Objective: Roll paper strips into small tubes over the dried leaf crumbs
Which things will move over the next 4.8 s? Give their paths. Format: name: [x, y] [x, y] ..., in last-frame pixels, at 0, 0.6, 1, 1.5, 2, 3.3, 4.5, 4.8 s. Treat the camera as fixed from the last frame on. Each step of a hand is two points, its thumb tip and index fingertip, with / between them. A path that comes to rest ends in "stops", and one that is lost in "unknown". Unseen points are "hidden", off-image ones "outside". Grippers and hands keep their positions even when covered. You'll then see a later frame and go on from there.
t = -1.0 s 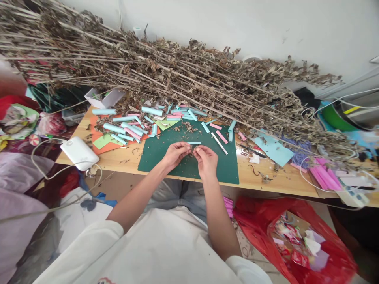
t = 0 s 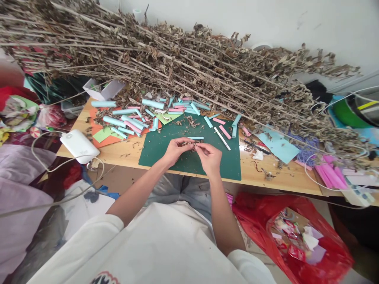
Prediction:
right hand: [196, 147]/[194, 145] [196, 144]/[197, 143] [200, 143]/[201, 143] [197, 148]/[196, 141] [196, 148]/[193, 148] [196, 145]/[198, 138] [198, 146]/[196, 144] [199, 145]/[194, 143]

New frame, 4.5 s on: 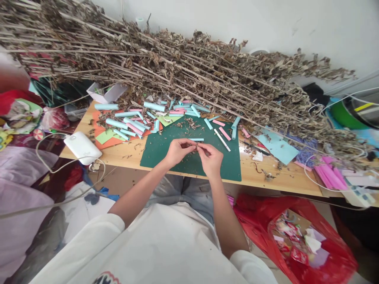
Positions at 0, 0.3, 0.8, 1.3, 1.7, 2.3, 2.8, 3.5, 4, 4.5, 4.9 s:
left hand: [198, 148]/[197, 145] [197, 146]/[195, 144] [197, 147]/[197, 145] [195, 146]/[198, 149] [194, 140]/[196, 143] [193, 144]/[196, 145] [196, 142]/[196, 143] [195, 146]/[197, 147] [195, 142]/[195, 144] [195, 144]/[196, 148] [194, 146]/[196, 150]

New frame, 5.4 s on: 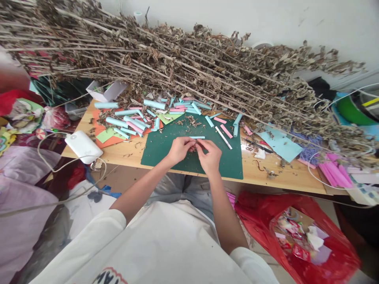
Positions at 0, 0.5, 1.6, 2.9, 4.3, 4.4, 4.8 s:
clump of dried leaves: [192, 121] [192, 121] [192, 121] [192, 121] [191, 120] [190, 120] [188, 128]
left hand: [196, 142]/[197, 145] [198, 142]/[196, 146] [196, 143]/[197, 148] [186, 130]/[187, 122] [185, 123]/[189, 113] [184, 118]/[187, 113] [185, 117]/[193, 120]
right hand: [200, 144]/[196, 140] [199, 145]/[195, 144] [199, 145]/[195, 144] [201, 135]/[201, 134] [197, 119]/[197, 115] [198, 119]/[198, 115] [189, 132]/[186, 121]

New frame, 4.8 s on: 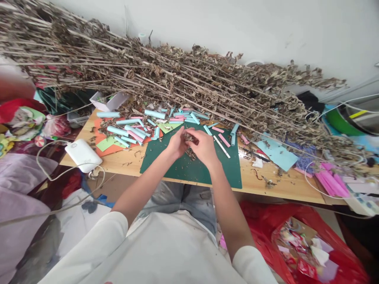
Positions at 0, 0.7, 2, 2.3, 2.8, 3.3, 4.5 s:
clump of dried leaves: [188, 138] [188, 151] [192, 151] [193, 150] [195, 145] stops
left hand: [185, 126]/[192, 129] [186, 140]/[190, 139] [192, 149]/[193, 146] [195, 146]/[193, 142] [197, 144]/[194, 141] [197, 143]/[195, 140] [196, 146]/[194, 143]
right hand: [188, 141]/[185, 131] [187, 156]/[187, 147] [196, 152]/[195, 150] [197, 148]/[195, 147] [197, 144]/[197, 143] [197, 146]/[196, 143] [201, 149]/[197, 146]

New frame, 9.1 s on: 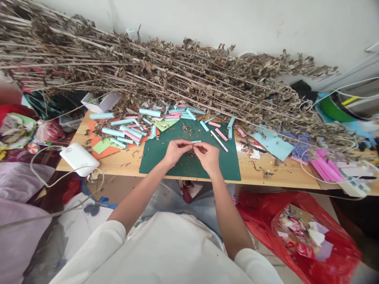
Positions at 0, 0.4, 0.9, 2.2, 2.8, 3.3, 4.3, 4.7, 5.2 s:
left hand: [194, 147]/[192, 145] [192, 144]/[191, 142] [193, 145]/[193, 142] [193, 146]/[193, 144] [190, 144]/[191, 144] [194, 147]/[194, 141] [185, 135]/[192, 134] [196, 147]/[195, 143] [194, 147]/[193, 146]

